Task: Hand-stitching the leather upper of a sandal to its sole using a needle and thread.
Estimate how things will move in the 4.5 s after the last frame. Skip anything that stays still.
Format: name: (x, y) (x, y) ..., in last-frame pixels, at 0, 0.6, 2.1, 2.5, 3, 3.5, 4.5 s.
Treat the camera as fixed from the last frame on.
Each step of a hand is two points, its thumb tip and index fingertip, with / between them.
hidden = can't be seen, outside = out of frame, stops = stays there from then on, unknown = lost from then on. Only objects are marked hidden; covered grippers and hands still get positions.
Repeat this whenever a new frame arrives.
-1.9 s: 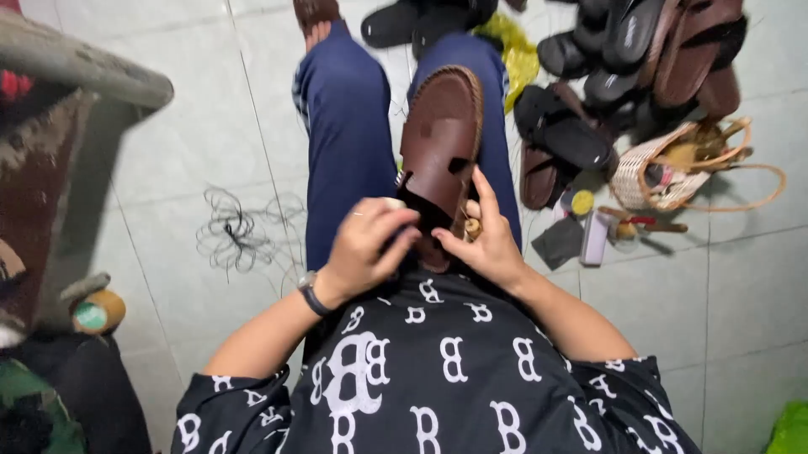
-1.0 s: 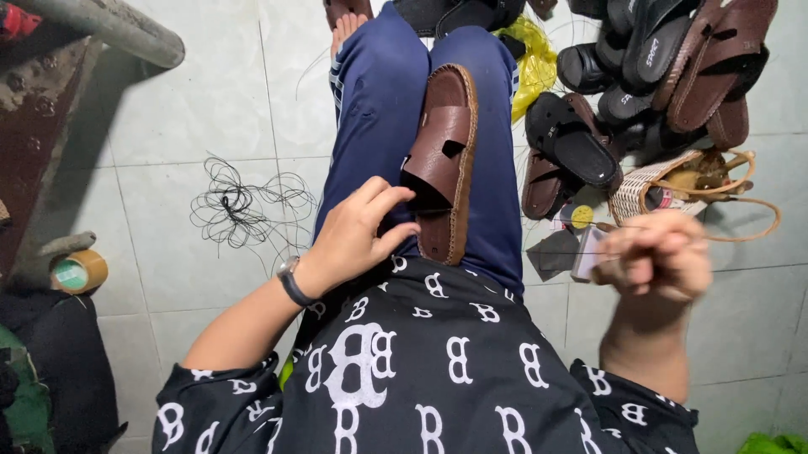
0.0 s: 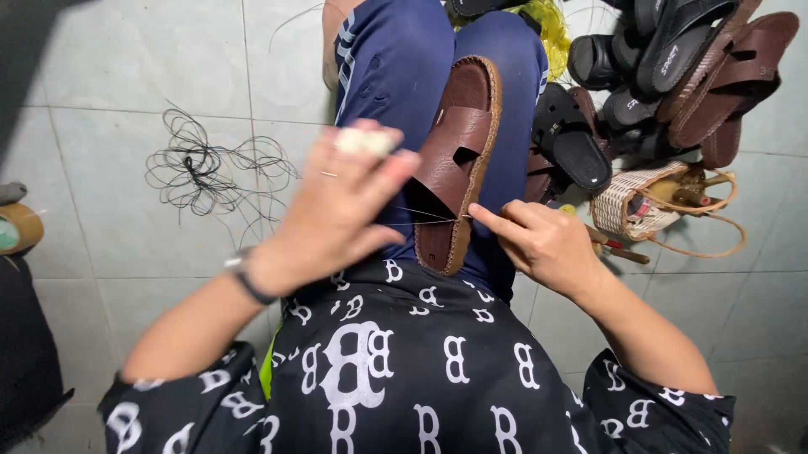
thin stitching thread: (429, 221) hidden hidden hidden hidden (499, 227) (390, 186)
left hand: (404, 238)/(411, 158) (464, 249)/(478, 164) (448, 250)/(458, 257) (448, 251)/(457, 253) (447, 242)/(439, 217) (474, 214)/(472, 210) (237, 116)/(208, 81)
right hand: (504, 224)/(474, 207) (473, 224)/(468, 216) (504, 235)/(474, 217) (488, 241)/(466, 213) (472, 229)/(464, 220) (568, 261)/(528, 227) (537, 212)/(539, 179)

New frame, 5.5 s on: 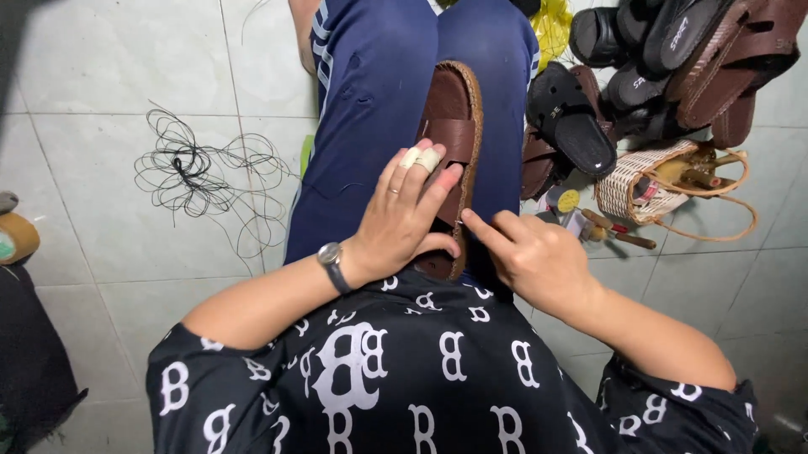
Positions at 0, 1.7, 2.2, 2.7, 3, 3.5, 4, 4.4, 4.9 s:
brown leather sandal: (448, 158) (440, 166) (440, 166) (452, 158) (452, 160) (451, 163) (480, 150) (515, 164) (452, 168)
left hand: (465, 253)/(460, 165) (177, 185)/(177, 114) (413, 226)/(417, 239) (451, 258)/(460, 172) (464, 252)/(461, 174) (461, 256)/(463, 176) (481, 257)/(484, 194) (493, 251)/(490, 224) (459, 245)/(436, 207)
right hand: (495, 237)/(470, 217) outside (489, 213)/(455, 194) (497, 227)/(469, 212) (500, 233)/(470, 210) (486, 229)/(471, 211) (505, 231)/(499, 211) (520, 239)/(521, 220) (491, 237)/(477, 217)

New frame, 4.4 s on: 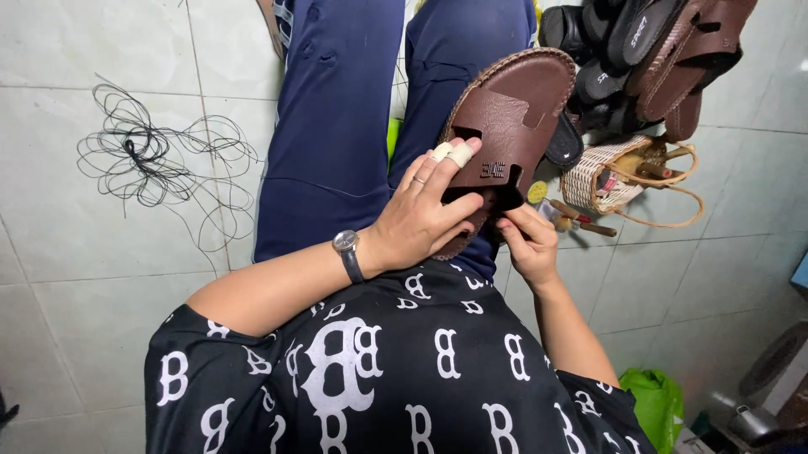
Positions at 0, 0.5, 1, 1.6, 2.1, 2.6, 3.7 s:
brown leather sandal: (497, 145) (437, 145) (429, 144) (422, 143) (429, 141) (425, 144) (439, 125)
wooden-handled stitching awl: hidden hidden hidden (564, 182) (487, 203) hidden hidden
thin stitching thread: hidden hidden hidden (487, 185) (471, 197) (353, 177) hidden
left hand: (483, 226)/(479, 199) (446, 224)/(424, 183) (417, 220)/(440, 215) (416, 211)/(423, 182) (388, 221)/(420, 203) (210, 167)/(216, 107) (455, 211)/(454, 128)
right hand: (502, 221)/(503, 202) (479, 213)/(466, 192) (478, 206)/(462, 188) (553, 193)/(513, 167) (478, 203)/(476, 192) unknown

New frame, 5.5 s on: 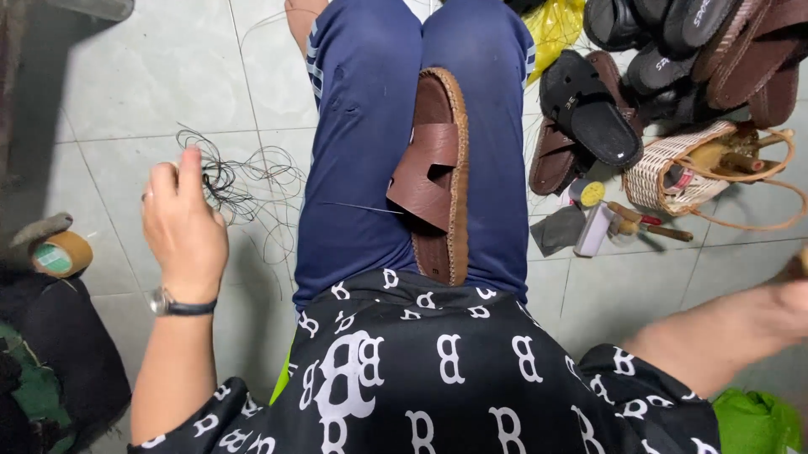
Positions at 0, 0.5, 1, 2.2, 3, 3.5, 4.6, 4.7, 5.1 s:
wooden-handled stitching awl: (800, 261) (476, 238) hidden hidden hidden hidden (499, 273) (508, 272) (544, 264)
left hand: (214, 207)/(217, 149) (390, 232)/(400, 253) (448, 252)/(445, 175) (435, 232)/(428, 200) (424, 240)/(432, 228) (423, 232)/(428, 226) (423, 228)/(427, 222) (424, 229)/(428, 222) (412, 233)/(423, 228)
right hand: (795, 259)/(776, 253) (478, 216)/(450, 196) (491, 225)/(463, 208) (480, 226)/(465, 210) (477, 242)/(470, 234) (479, 235)/(472, 227) (466, 275)/(458, 277) (471, 260)/(465, 265) (505, 266)/(503, 268)

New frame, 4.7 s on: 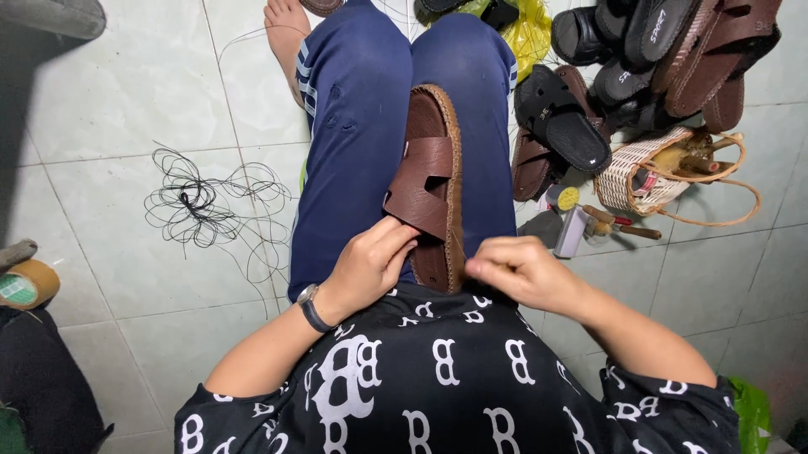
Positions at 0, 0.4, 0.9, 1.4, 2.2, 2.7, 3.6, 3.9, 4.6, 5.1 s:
wooden-handled stitching awl: (504, 276) (537, 266) (502, 248) (469, 229) hidden hidden hidden hidden hidden hidden
left hand: (419, 239)/(423, 232) (407, 244)/(418, 238) (343, 226)/(326, 201) (351, 187)/(359, 217) (422, 239)/(400, 191) (412, 260)/(405, 253) (421, 264)/(431, 235) (404, 261)/(415, 224) (393, 257)/(382, 263) (362, 196)/(341, 167)
right hand: (467, 266)/(462, 272) (500, 270)/(499, 273) (562, 192)/(561, 166) (467, 210)/(440, 191) (461, 228)/(458, 219) (472, 236)/(466, 221) (535, 251)/(484, 236) (473, 244)/(465, 232) (472, 231)/(454, 201) (482, 228)/(458, 205)

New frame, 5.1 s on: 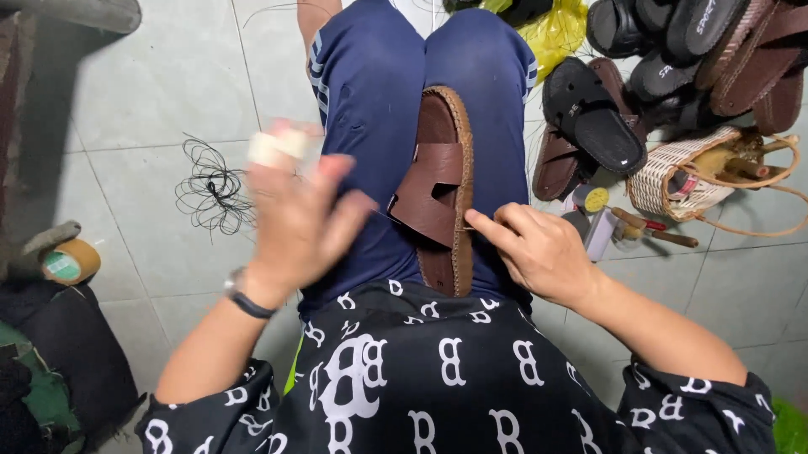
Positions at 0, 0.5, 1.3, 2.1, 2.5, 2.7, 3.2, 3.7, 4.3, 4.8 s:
wooden-handled stitching awl: hidden hidden hidden hidden (588, 292) (748, 194) (484, 240) hidden hidden hidden
thin stitching thread: (381, 214) hidden hidden hidden (489, 253) (372, 214) hidden hidden hidden hidden
left hand: (370, 200)/(348, 171) (464, 256)/(454, 196) (433, 283)/(450, 275) (431, 269)/(431, 243) (377, 248)/(384, 229) (215, 210)/(215, 183) (393, 246)/(411, 266) (431, 245)/(419, 179) (404, 263)/(400, 255) (436, 238)/(426, 211)
right hand: (492, 235)/(469, 210) (505, 239)/(473, 215) (481, 236)/(468, 218) (487, 284)/(461, 274) (575, 281)/(568, 282) (735, 186)/(741, 168) (490, 214)/(458, 195) (499, 231)/(467, 211) (483, 229)/(458, 198) (467, 224)/(449, 197)

